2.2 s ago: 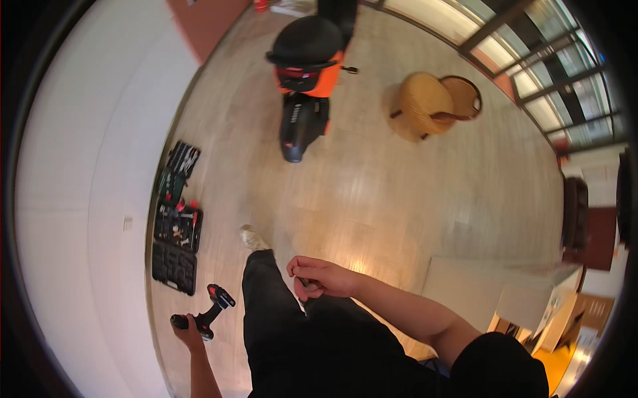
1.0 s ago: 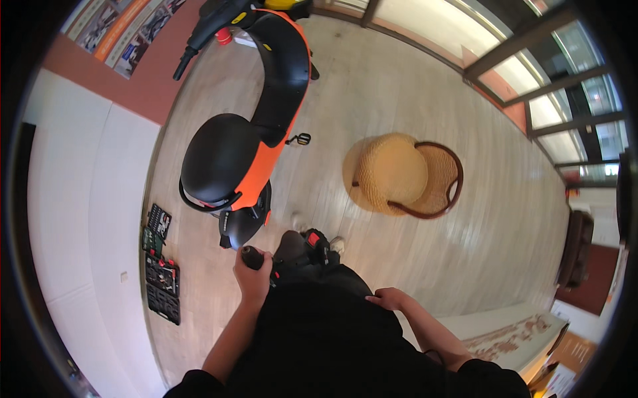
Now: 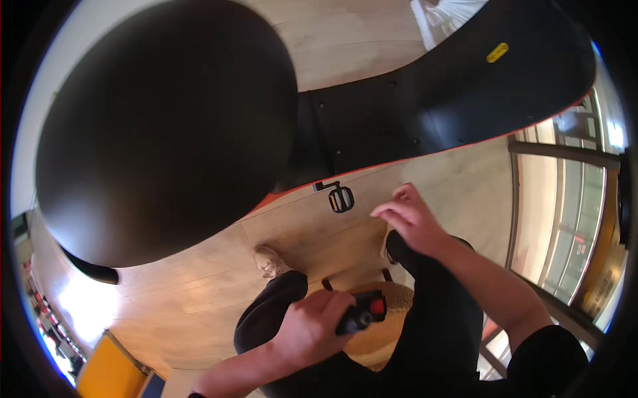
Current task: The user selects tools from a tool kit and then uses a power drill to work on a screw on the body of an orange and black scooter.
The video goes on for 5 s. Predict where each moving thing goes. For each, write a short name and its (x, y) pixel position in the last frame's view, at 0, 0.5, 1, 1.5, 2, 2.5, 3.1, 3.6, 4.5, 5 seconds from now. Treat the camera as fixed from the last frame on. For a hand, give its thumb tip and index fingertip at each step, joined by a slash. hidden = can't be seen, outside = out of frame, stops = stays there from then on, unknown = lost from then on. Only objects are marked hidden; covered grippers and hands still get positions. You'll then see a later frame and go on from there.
black cordless power drill: (359, 312) (326, 333) (319, 271) (331, 274) (329, 272) (324, 277) (316, 284) (383, 313) (377, 305) (374, 297)
metal hex driver bit: hidden (340, 199) (336, 203) (327, 182) (328, 182) (327, 180) (339, 220) (387, 323) (376, 314) (376, 310)
left hand: (350, 319)/(348, 301) (378, 329)/(381, 326) (318, 249)/(309, 244) (330, 253)/(326, 250) (326, 250)/(321, 248) unknown
right hand: (386, 214)/(383, 212) (351, 203)/(343, 201) (336, 208)/(332, 206) (328, 189)/(323, 186) (329, 188)/(323, 185) (330, 182)/(323, 183) (343, 226)/(339, 222) (392, 322)/(388, 326) (386, 310)/(375, 317) (384, 308)/(371, 313)

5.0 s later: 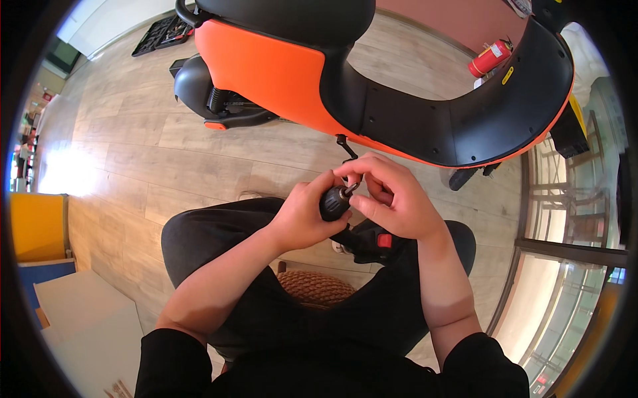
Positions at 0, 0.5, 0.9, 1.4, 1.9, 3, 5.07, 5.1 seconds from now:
black cordless power drill: (347, 219) (348, 221) (345, 218) (351, 230) (345, 228) (326, 206) (324, 252) (323, 252)
metal hex driver bit: (352, 189) (356, 193) (353, 190) (352, 225) (349, 222) (331, 183) (318, 162) (318, 163)
left hand: (347, 216)/(342, 190) (350, 219)/(341, 192) (347, 217)/(336, 193) (346, 239)/(343, 211) (347, 236)/(337, 208) (335, 213)/(323, 196) (335, 195)/(336, 196) (335, 196)/(336, 197)
right hand: (359, 199)/(346, 183) (346, 230)/(345, 186) (356, 234)/(355, 187) (361, 256)/(350, 204) (351, 242)/(338, 205) (332, 210)/(335, 188) (367, 143)/(340, 160) (367, 143)/(340, 159)

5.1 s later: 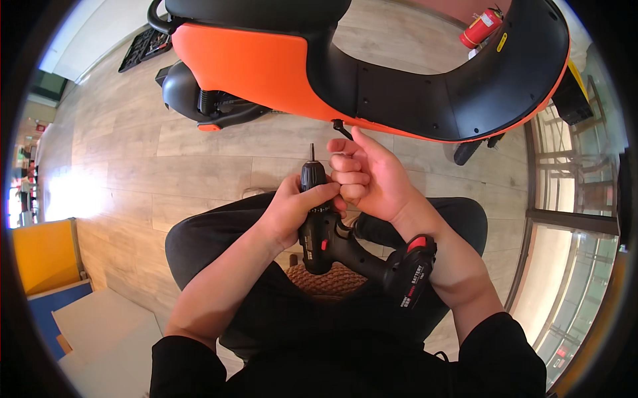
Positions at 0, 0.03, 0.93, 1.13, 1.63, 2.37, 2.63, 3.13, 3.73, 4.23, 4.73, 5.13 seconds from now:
black cordless power drill: (329, 244) (329, 244) (322, 216) (322, 218) (336, 222) (351, 170) stops
metal hex driver bit: (312, 151) (312, 152) (281, 145) (286, 138) (303, 169) hidden hidden hidden hidden hidden hidden hidden
metal screwdriver bit with dark base: (340, 153) (340, 153) (320, 160) (325, 154) (217, 90) (223, 116) stops
left hand: (334, 184)/(336, 185) (334, 184)/(336, 185) (313, 164)/(312, 167) (318, 160)/(320, 162) (225, 96)/(225, 92) (226, 111)/(230, 110) stops
right hand: (361, 125)/(335, 146) (361, 125)/(335, 146) (347, 221)/(334, 177) (353, 225)/(339, 176) (357, 237)/(347, 204) (359, 188)/(364, 165) (359, 187)/(363, 163) (361, 188)/(362, 162) (359, 188)/(362, 161) (356, 185)/(361, 165) stops

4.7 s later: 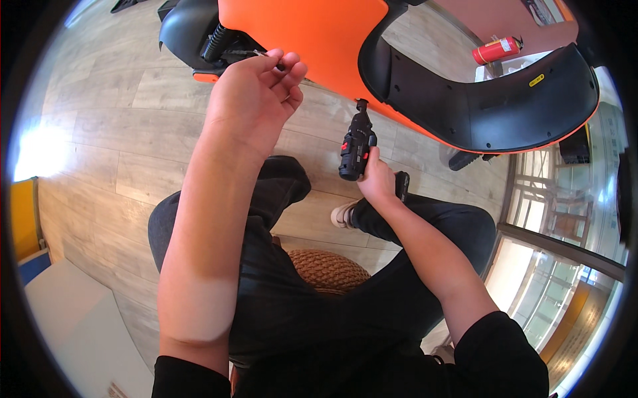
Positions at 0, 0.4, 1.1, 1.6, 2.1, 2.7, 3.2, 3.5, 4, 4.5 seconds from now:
black cordless power drill: (358, 155) (357, 155) (355, 154) (352, 153) (351, 152) (350, 151) (350, 146) (345, 143) (350, 161) (344, 157)
metal screwdriver bit with dark base: (270, 60) (270, 59) (270, 59) (271, 59) (269, 61) (305, 113) (320, 137) (323, 137) (325, 147) (322, 142)
left hand: (278, 56)/(279, 55) (278, 55)/(280, 55) (277, 56)/(280, 54) (278, 55)/(280, 54) (276, 58)/(280, 56) (305, 80)/(303, 88) (350, 151)/(321, 145) (350, 157)/(325, 146) (365, 168)/(342, 161) (355, 173)/(328, 153)
right hand: (360, 174)/(372, 153) (359, 174)/(372, 156) (358, 172)/(371, 156) (353, 172)/(368, 156) (350, 172)/(365, 156) (351, 171)/(367, 151) (345, 171)/(360, 154) (343, 175)/(355, 158) (350, 193)/(364, 171) (345, 191)/(361, 162)

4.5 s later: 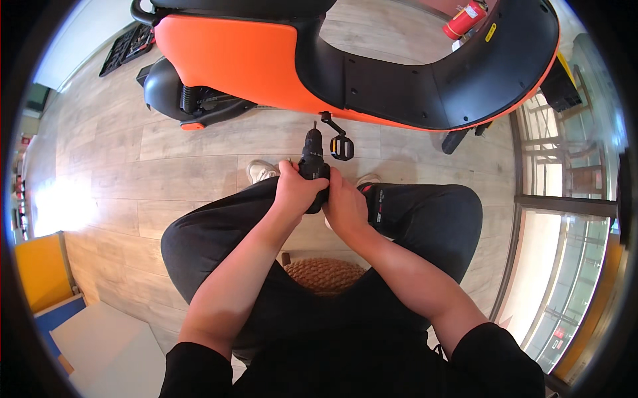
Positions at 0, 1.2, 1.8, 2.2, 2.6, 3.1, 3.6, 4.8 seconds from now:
black cordless power drill: (315, 169) (335, 159) (334, 156) stops
metal screwdriver bit with dark base: (290, 161) (309, 167) (307, 166) stops
left hand: (326, 181)/(299, 169) (341, 170)/(321, 175) (338, 165)/(320, 172) (335, 162)/(313, 169) stops
right hand: (326, 200)/(334, 170) (353, 187)/(355, 164) (351, 185)/(355, 162) stops

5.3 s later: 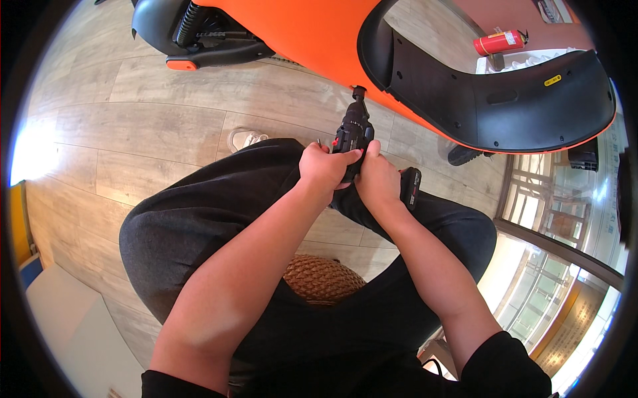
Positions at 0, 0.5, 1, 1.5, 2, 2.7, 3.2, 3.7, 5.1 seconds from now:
black cordless power drill: (353, 139) (351, 138) (351, 137) (352, 137) (340, 147) (429, 197) (435, 193) (405, 173) (352, 144)
metal hex driver bit: hidden hidden hidden hidden (344, 111) (410, 152) (421, 147) hidden hidden
left hand: (360, 153)/(332, 153) (358, 149)/(328, 150) (358, 151)/(327, 152) (359, 151)/(330, 154) (351, 160)/(322, 157) (355, 99)/(334, 99) (360, 99)/(344, 97) (332, 104)/(313, 105) (368, 157)/(353, 165)
right hand: (360, 175)/(372, 155) (361, 171)/(371, 154) (358, 174)/(371, 154) (360, 174)/(371, 155) (349, 179)/(360, 156) (415, 197)/(413, 195) (421, 190)/(416, 186) (390, 185)/(395, 178) (360, 175)/(371, 154)

